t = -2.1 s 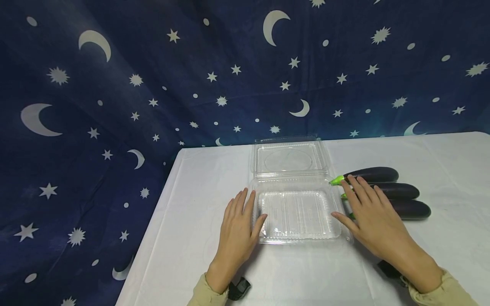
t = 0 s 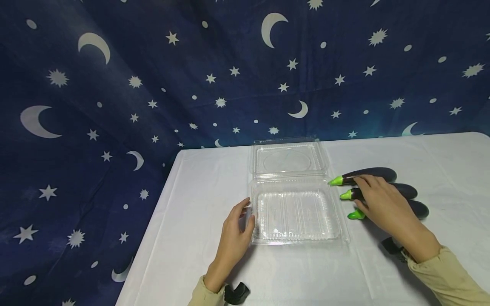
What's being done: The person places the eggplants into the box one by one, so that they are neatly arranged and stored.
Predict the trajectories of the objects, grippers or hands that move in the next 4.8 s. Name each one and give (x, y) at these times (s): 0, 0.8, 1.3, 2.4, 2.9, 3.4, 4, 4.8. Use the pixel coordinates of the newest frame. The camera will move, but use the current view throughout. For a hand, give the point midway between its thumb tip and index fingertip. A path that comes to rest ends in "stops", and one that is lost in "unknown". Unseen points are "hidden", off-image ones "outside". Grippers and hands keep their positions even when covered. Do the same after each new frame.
dark purple eggplant with light green stem: (380, 191) (379, 191) (378, 190) (378, 188) (378, 186) (378, 183) (374, 181) (360, 179)
right hand: (359, 191) (362, 194) (360, 194) (361, 191) (361, 189) (361, 185) (357, 183) (342, 181)

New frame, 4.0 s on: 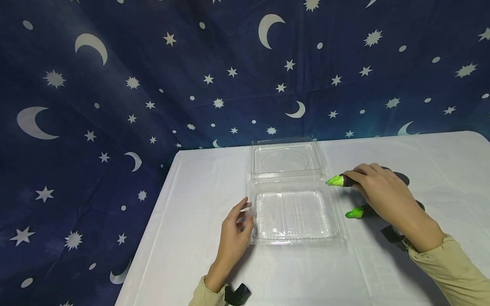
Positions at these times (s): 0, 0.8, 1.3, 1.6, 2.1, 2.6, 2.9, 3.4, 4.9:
dark purple eggplant with light green stem: (371, 179) (357, 178) (347, 177) (342, 177) (334, 178) (327, 178) (323, 178) (316, 179) (300, 184)
right hand: (354, 182) (340, 180) (331, 179) (326, 179) (318, 179) (310, 179) (306, 180) (299, 181) (284, 187)

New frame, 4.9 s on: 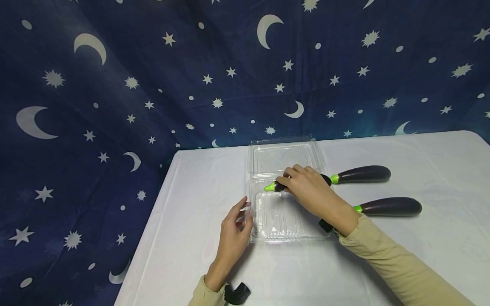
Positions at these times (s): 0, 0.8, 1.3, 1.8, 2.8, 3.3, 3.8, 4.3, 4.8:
dark purple eggplant with light green stem: (299, 183) (294, 186) (293, 189) (293, 191) (292, 194) (292, 194) (292, 195) (292, 198) (293, 202)
right hand: (283, 186) (279, 191) (279, 194) (278, 196) (280, 201) stops

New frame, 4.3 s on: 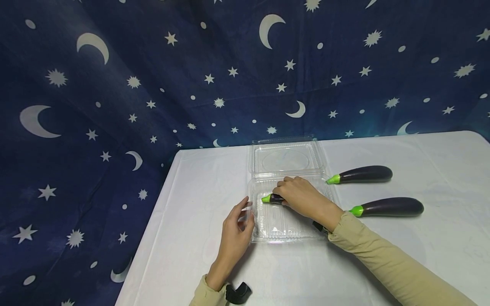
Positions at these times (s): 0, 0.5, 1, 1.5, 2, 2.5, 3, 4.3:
right hand: (282, 201) (283, 201) (285, 198) (293, 197) (302, 194) (312, 194) (322, 193) (348, 197)

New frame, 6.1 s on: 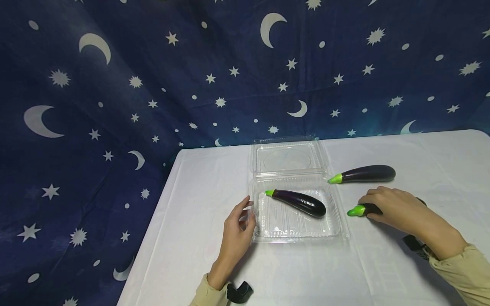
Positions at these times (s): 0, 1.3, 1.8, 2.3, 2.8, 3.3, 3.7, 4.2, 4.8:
dark purple eggplant with darker green stem: (388, 207) (386, 200) (384, 196) (380, 192) (375, 190) (366, 188) (358, 187) (348, 187) (335, 189)
right hand: (367, 215) (366, 206) (364, 202) (359, 195) (353, 192) (345, 191) (338, 192) (328, 191) (315, 192)

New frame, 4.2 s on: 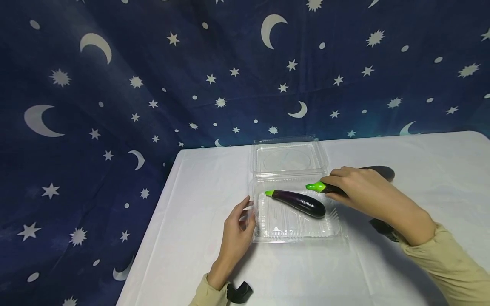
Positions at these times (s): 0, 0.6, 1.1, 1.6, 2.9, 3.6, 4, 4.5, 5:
dark purple eggplant with darker green stem: (348, 188) (334, 190) (324, 192) (313, 196) (300, 205) (299, 206) stops
right hand: (328, 191) (315, 193) (305, 196) (295, 199) (284, 211) (282, 211) (283, 210) (282, 209) (282, 213)

